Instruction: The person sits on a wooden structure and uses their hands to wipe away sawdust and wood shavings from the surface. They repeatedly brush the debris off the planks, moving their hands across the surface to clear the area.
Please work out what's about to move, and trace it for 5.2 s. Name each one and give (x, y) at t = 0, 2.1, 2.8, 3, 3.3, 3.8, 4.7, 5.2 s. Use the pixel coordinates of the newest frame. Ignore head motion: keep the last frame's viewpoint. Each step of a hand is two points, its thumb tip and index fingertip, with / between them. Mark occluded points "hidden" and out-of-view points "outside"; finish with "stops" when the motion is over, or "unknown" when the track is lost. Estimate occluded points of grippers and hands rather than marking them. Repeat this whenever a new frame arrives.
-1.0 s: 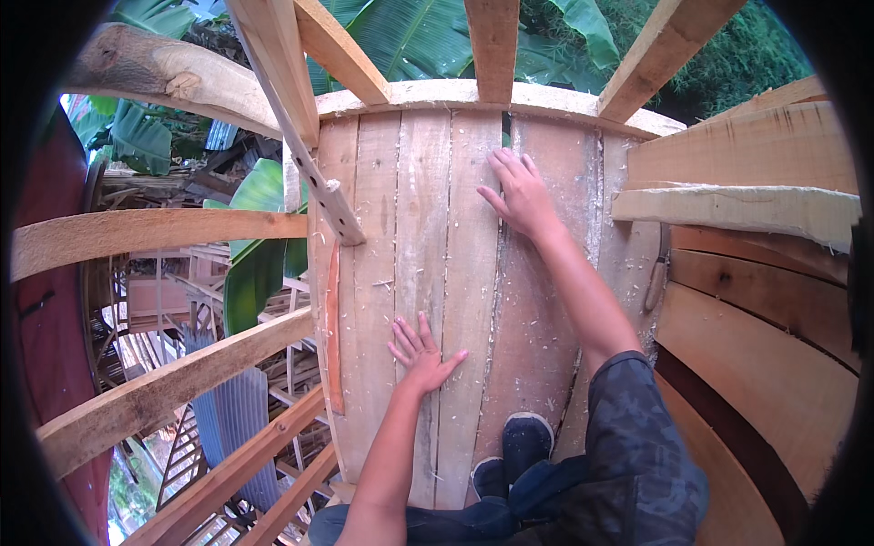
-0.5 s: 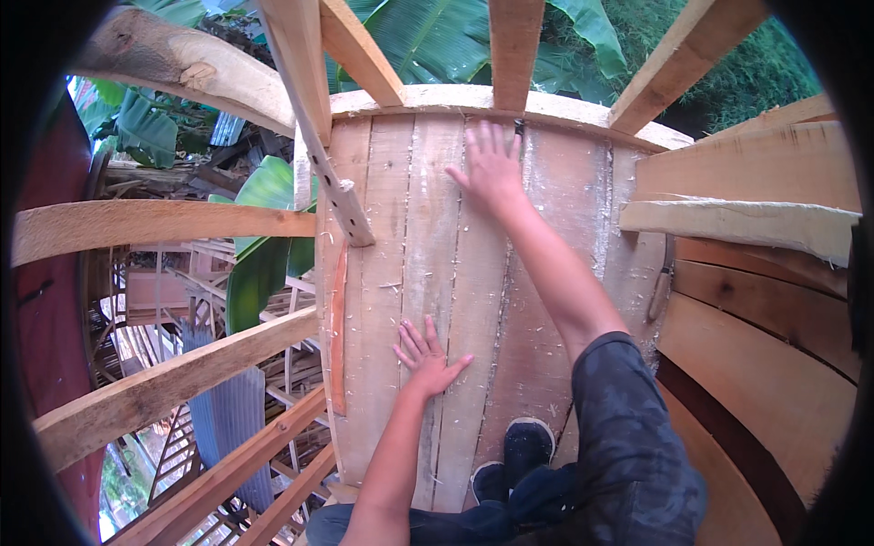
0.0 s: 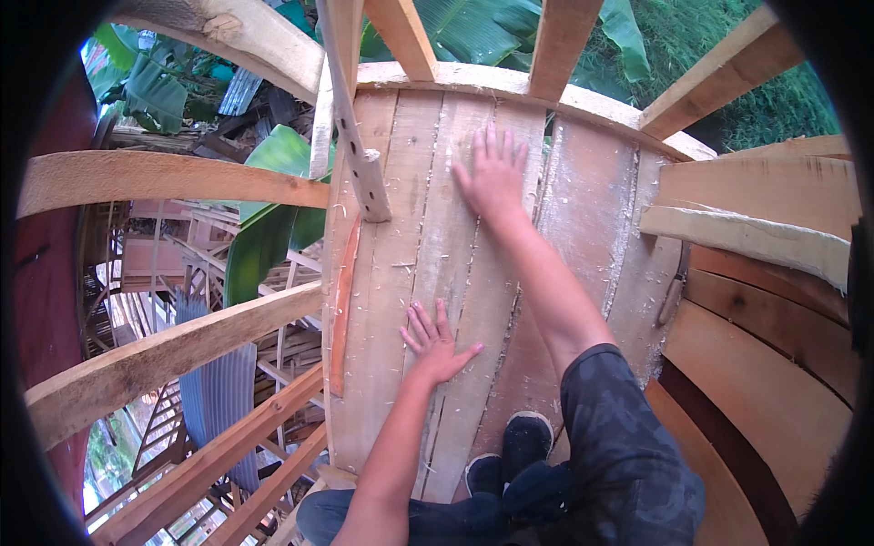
pale wood shavings and sawdust: (494, 184) (455, 279) (521, 258) (519, 249) (538, 229) (550, 189) (554, 205) (582, 228)
right hand: (457, 162)/(476, 130) (435, 296)/(422, 261) (476, 280)/(476, 233) (488, 264)/(488, 220) (509, 238)/(510, 196) (528, 182)/(540, 155) (534, 194)/(559, 159) (554, 214)/(585, 187)

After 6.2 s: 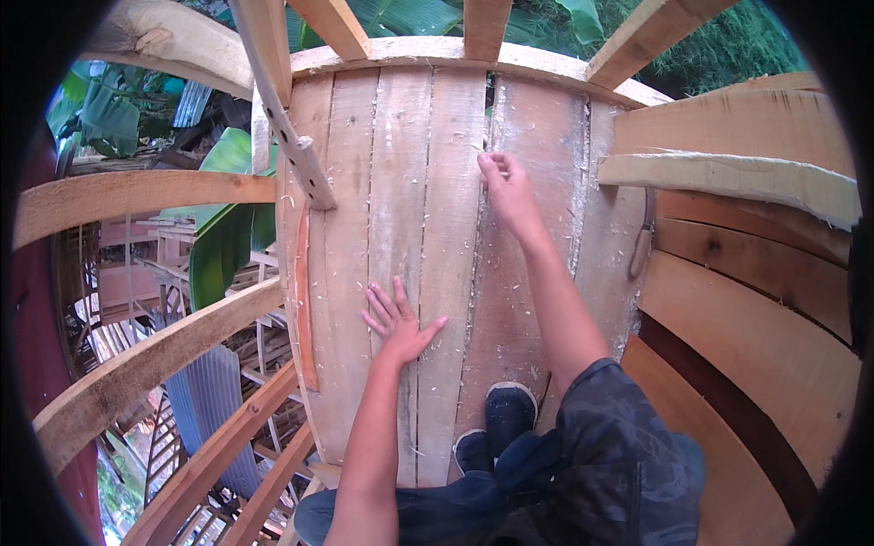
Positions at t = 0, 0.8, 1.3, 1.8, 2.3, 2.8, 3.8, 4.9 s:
pale wood shavings and sawdust: (483, 154) (493, 274) (557, 279) (611, 326) (598, 330) (591, 355) (605, 326) (515, 322)
left hand: (445, 322)/(389, 280) (441, 322)/(386, 280) (433, 320)/(380, 275) (423, 313)/(370, 270) (420, 309)/(367, 269) unknown
right hand: (476, 160)/(481, 165) (483, 258)/(487, 267) (555, 284)/(565, 277) (589, 328)/(606, 319) (583, 341)/(599, 321) (572, 369)/(573, 364) (577, 343)/(605, 314) (519, 329)/(532, 307)

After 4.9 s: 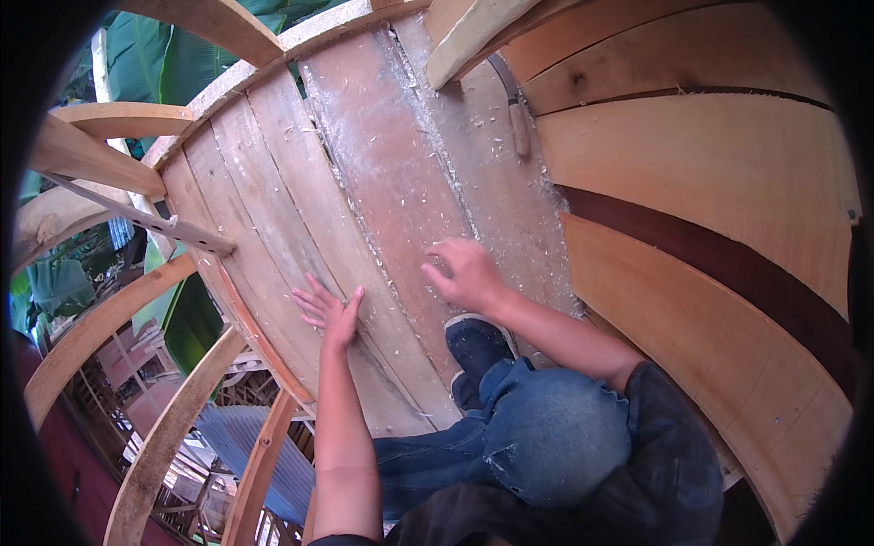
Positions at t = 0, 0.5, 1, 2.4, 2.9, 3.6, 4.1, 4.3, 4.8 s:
pale wood shavings and sawdust: (432, 257) (532, 190) (468, 177) (384, 178) (369, 87) (338, 164) (387, 194) (342, 182) (366, 212)
right hand: (438, 262)/(443, 235) (499, 202)/(526, 167) (462, 181)/(464, 143) (379, 197)/(359, 156) (350, 95)/(352, 65) (323, 152)/(331, 151) (382, 190)/(395, 188) (356, 188)/(361, 188) (374, 223)/(374, 211)

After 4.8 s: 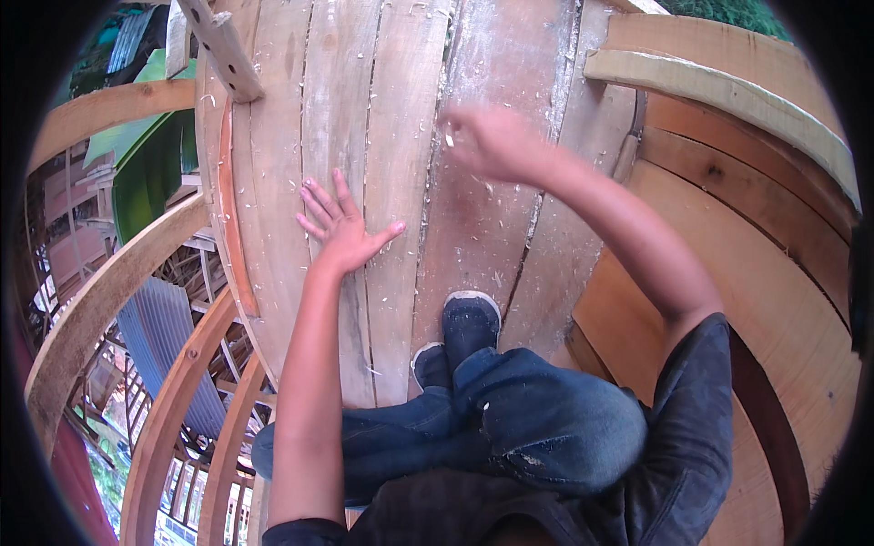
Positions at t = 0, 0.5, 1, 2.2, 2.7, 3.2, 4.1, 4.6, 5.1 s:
pale wood shavings and sawdust: (449, 136) (477, 247) (481, 275) (445, 171) (320, 205) (362, 123) (363, 276) (363, 276) (430, 294)
left hand: (404, 227)/(328, 174) (408, 222)/(332, 169) (409, 217)/(333, 164) (357, 201)/(314, 187) (313, 260)/(270, 268) (329, 286)/(287, 291) (332, 323)/(328, 317) (375, 272)/(361, 268) (382, 317)/(389, 311)
right hand: (457, 154)/(456, 140) (486, 247)/(477, 241) (483, 279)/(478, 274) (436, 210)/(413, 160) (329, 243)/(287, 220) (394, 102)/(380, 62) (449, 146)/(443, 91) (436, 235)/(402, 203) (451, 288)/(448, 275)

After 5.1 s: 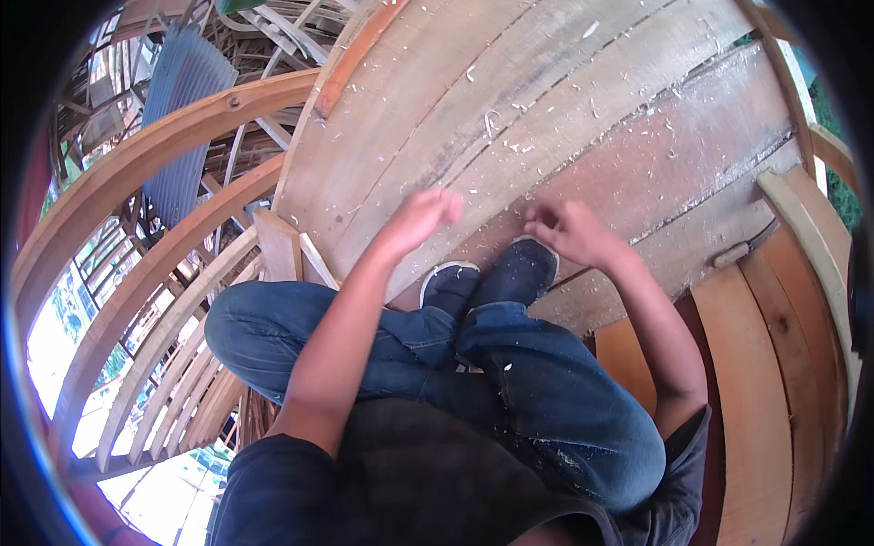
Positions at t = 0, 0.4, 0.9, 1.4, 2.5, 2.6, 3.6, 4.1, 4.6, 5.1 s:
pale wood shavings and sawdust: (533, 218) (575, 222) (610, 197) (671, 125) (638, 266) (640, 260) (702, 201) stops
left hand: (448, 207)/(454, 207) (479, 272)/(481, 268) (505, 407)/(517, 413) (506, 443)/(530, 455) (610, 254)/(616, 233) (605, 299)/(614, 285) (534, 317)/(546, 284) (334, 322)/(311, 255) (406, 376)/(406, 328) (409, 370)/(404, 330)
right hand: (536, 229)/(537, 216) (581, 211)/(580, 210) (607, 197)/(603, 197) (645, 132)/(638, 126) (615, 263)/(614, 271) (617, 249)/(615, 256) (583, 434)/(581, 422) (574, 381)/(590, 327) (508, 414)/(517, 375) (536, 352)/(555, 312)

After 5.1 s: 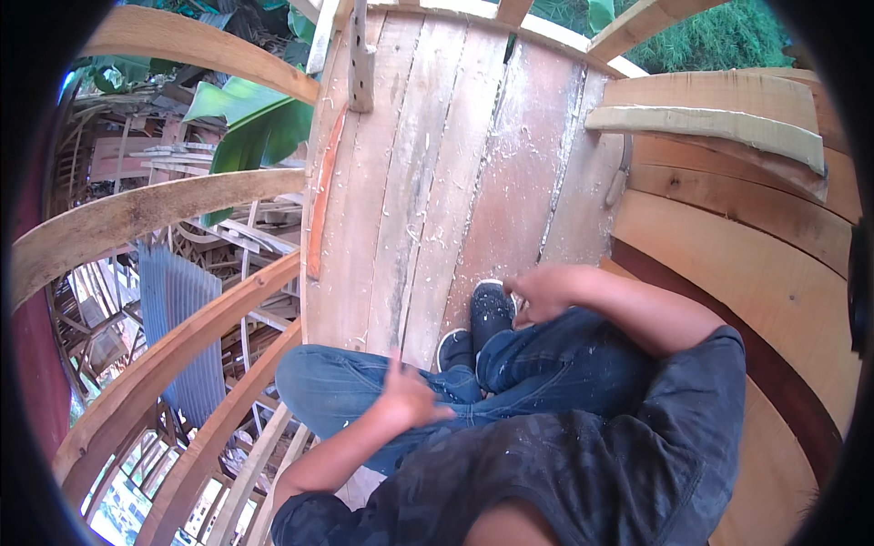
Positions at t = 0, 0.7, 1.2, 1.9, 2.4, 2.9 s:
pale wood shavings and sawdust: (508, 184) (508, 184) (508, 184) (517, 79) (503, 68) (568, 123)
left hand: (449, 406)/(435, 388) (406, 259)/(401, 212) (334, 261)/(317, 230) (394, 229)/(383, 170) unknown
right hand: (516, 338)/(518, 312) (516, 361)/(524, 341) (484, 284)/(484, 275) (503, 81)/(509, 79) (498, 67)/(504, 59) (515, 103)/(538, 93)

